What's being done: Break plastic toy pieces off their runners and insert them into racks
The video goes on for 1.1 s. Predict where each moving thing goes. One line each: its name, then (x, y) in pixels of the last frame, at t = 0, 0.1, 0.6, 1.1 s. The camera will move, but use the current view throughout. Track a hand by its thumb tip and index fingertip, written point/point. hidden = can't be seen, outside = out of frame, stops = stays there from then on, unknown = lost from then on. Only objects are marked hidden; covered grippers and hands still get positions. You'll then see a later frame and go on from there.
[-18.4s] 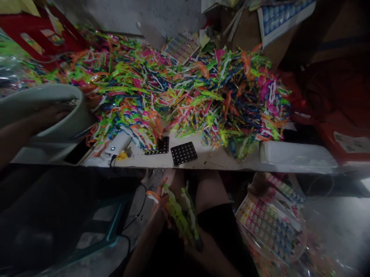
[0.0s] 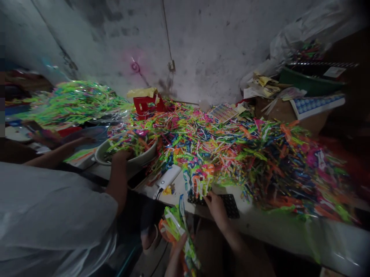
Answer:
left hand: (174, 216)/(182, 217) (178, 220)/(182, 218) (192, 230)/(190, 222) (194, 232)/(190, 225)
right hand: (206, 197)/(204, 197) (206, 200)/(206, 199) (203, 261)/(201, 255) (211, 209)/(212, 211)

